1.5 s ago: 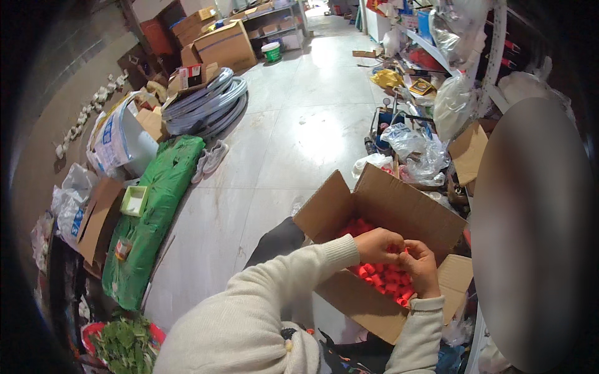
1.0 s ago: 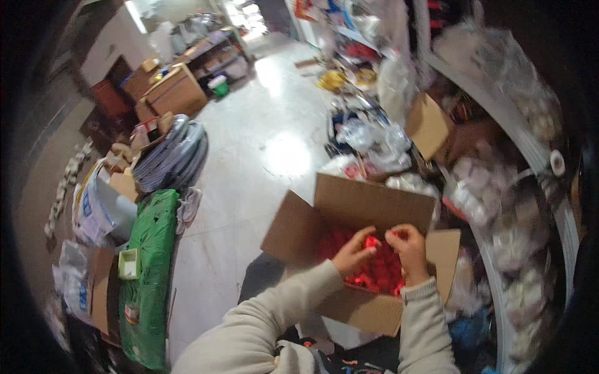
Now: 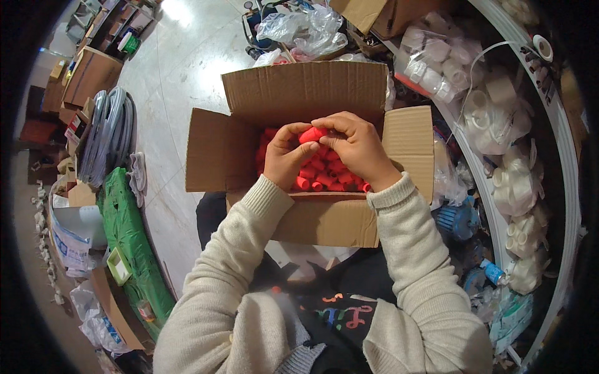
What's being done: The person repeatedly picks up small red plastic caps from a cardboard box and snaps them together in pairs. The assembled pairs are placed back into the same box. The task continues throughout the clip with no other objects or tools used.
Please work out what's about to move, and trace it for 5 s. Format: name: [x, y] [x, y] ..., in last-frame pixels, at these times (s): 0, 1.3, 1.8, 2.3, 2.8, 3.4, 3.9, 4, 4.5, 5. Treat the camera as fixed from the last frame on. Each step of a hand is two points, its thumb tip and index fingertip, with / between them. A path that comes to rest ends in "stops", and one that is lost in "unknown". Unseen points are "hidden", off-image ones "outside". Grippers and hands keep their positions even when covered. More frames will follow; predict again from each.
left hand: [315, 144]/[310, 128] [299, 132]/[309, 138] [315, 142]/[313, 129] [310, 139]/[311, 129] [308, 138]/[313, 132] [307, 138]/[313, 132] [309, 138]/[313, 131] [309, 139]/[313, 132] [304, 135]/[307, 127] [305, 135]/[307, 126]
right hand: [325, 139]/[317, 124] [323, 141]/[318, 127] [326, 127]/[336, 132] [315, 142]/[325, 130] [318, 145]/[328, 129] [321, 142]/[330, 136] [322, 141]/[326, 133] [322, 144]/[327, 136] [319, 140]/[322, 130] [317, 137]/[321, 127]

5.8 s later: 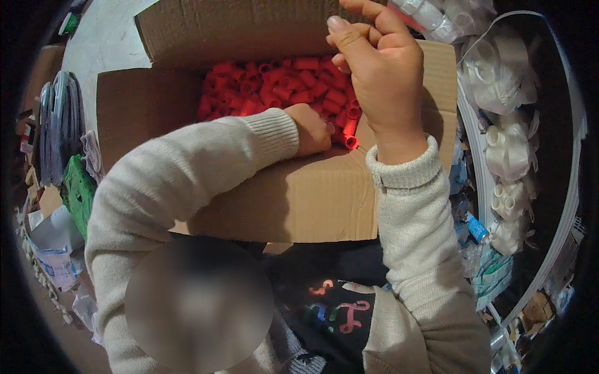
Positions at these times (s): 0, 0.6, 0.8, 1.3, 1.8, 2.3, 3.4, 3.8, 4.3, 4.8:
small red plastic cap: hidden hidden [288, 44] [376, 10] [400, 22] [376, 20] [299, 58] [288, 71] [278, 73] [283, 69]
left hand: [317, 142]/[317, 140] [279, 100]/[274, 98] [281, 46]/[282, 55] [374, 313]/[402, 283] [316, 180]/[325, 163] [333, 127]/[331, 123] [268, 75]/[270, 60] [271, 77]/[277, 56] [272, 77]/[268, 59] [269, 77]/[270, 55]
right hand: [331, 14]/[337, 6] [332, 37]/[331, 30] [319, 48]/[318, 36] [395, 11]/[372, 9] [378, 3]/[381, 2] [358, 27]/[367, 8] [296, 67]/[295, 50] [288, 78]/[280, 64] [287, 81]/[283, 62] [290, 78]/[286, 58]

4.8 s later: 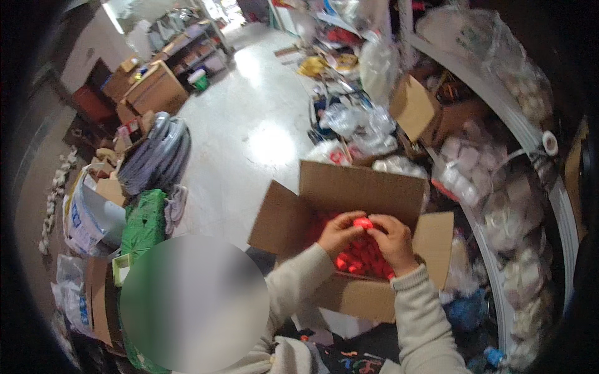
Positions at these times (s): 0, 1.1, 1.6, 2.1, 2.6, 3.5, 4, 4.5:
left hand: [360, 228]/[363, 216] [359, 221]/[361, 211] [358, 222]/[361, 212] [357, 221]/[360, 211] [357, 222]/[359, 211] [359, 220]/[361, 210] [362, 220]/[365, 213] [343, 231]/[348, 222]
right hand: [372, 230]/[372, 220] [370, 222]/[373, 225] [364, 226]/[373, 220] [370, 220]/[377, 211] [368, 222]/[376, 210] [369, 219]/[376, 210] [375, 213]/[373, 215] [396, 198]/[396, 199]

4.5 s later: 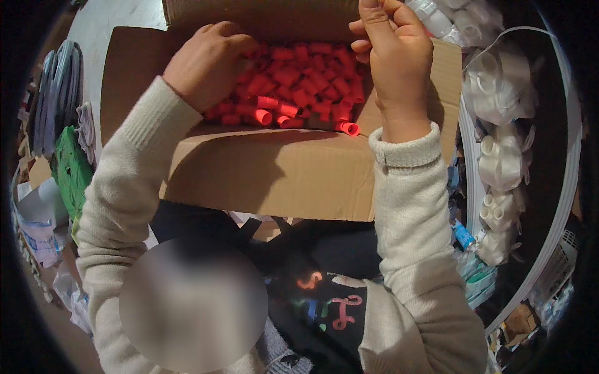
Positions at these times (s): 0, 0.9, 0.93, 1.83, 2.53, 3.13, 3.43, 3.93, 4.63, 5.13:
small red plastic cap: hidden hidden hidden [343, 36] [371, 45] [384, 38] [381, 39] [379, 40] [375, 39] [374, 39]
small red plastic cap: hidden hidden hidden hidden hidden [381, 22] [375, 18] [373, 16] stops
left hand: [254, 64]/[261, 48] [329, 74]/[327, 79] [325, 67]/[326, 74] [333, 41]/[333, 37] [369, 13]/outside [315, 109]/[309, 110] [315, 109]/[309, 111] [309, 99]/[305, 97] [301, 98]/[303, 97] [309, 106]/[304, 105]
right hand: outside outside outside [374, 2]/[358, 6] outside [393, 18]/[382, 9] [386, 10]/[375, 5] [385, 7]/[373, 3] [383, 3]/[365, 3] [388, 4]/[370, 5]

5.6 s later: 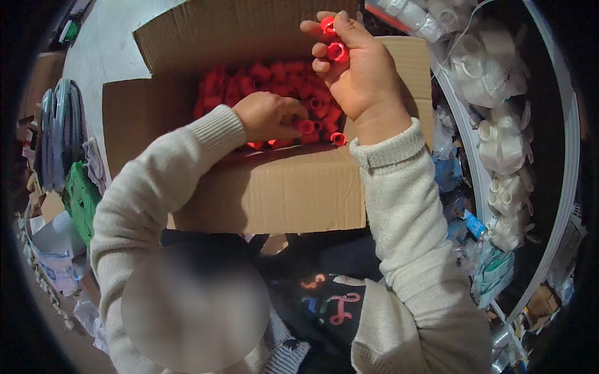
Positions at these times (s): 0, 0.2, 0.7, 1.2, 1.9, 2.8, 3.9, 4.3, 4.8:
small red plastic cap: [337, 52] [332, 52] [320, 66] [306, 83] hidden hidden hidden hidden hidden
small red plastic cap: [328, 26] [323, 23] [284, 53] [268, 75] [254, 88] [252, 83] [269, 82] stops
red plastic tube fitting: [306, 127] [299, 125] [264, 113] [240, 94] [244, 90] [242, 88] [252, 86] stops
left hand: [295, 135]/[299, 120] [290, 139]/[296, 116] [268, 126]/[262, 105] [231, 94]/[242, 81] [232, 86]/[248, 83] [249, 101]/[244, 76] [248, 95]/[255, 76] stops
right hand: [343, 13]/[325, 17] [337, 11]/[320, 18] [291, 50]/[294, 45] [262, 85]/[265, 65] [262, 98]/[255, 77] [263, 79]/[265, 72] [259, 101]/[272, 71] [261, 95]/[272, 80] [256, 92]/[273, 75]

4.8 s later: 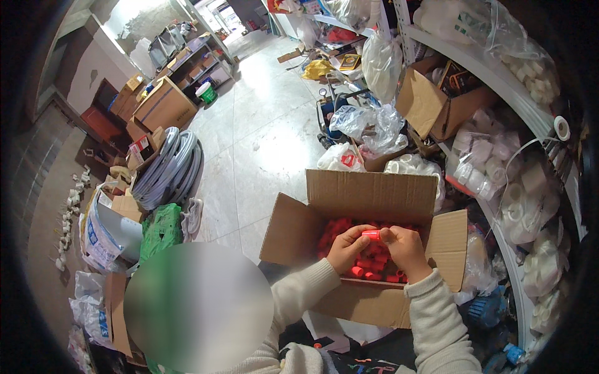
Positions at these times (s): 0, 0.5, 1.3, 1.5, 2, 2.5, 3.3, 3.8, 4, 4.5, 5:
small red plastic cap: hidden hidden hidden [433, 220] [430, 202] [431, 204] [423, 203] [429, 203] stops
small red plastic cap: [380, 235] [379, 233] [377, 232] [359, 225] hidden hidden hidden hidden hidden hidden hidden
red plastic tube fitting: [371, 235] [370, 234] [369, 232] [350, 224] hidden hidden hidden hidden hidden hidden hidden
left hand: [368, 237]/[374, 229] [367, 236]/[374, 230] [368, 236]/[373, 227] [351, 228]/[352, 222] [370, 260]/[374, 254] [383, 265]/[380, 262] [393, 258]/[403, 253] [362, 244]/[355, 241] [375, 257]/[368, 253] [391, 250]/[385, 249] [396, 242]/[394, 240]
right hand: [375, 238]/[384, 231] [374, 242]/[382, 232] [385, 229]/[387, 225] [433, 203]/[429, 201] [430, 205]/[429, 194] [432, 203]/[428, 195] [428, 195]/[426, 195] [434, 191]/[431, 189] [435, 190]/[432, 190] [438, 191]/[436, 191] [430, 200]/[431, 192]

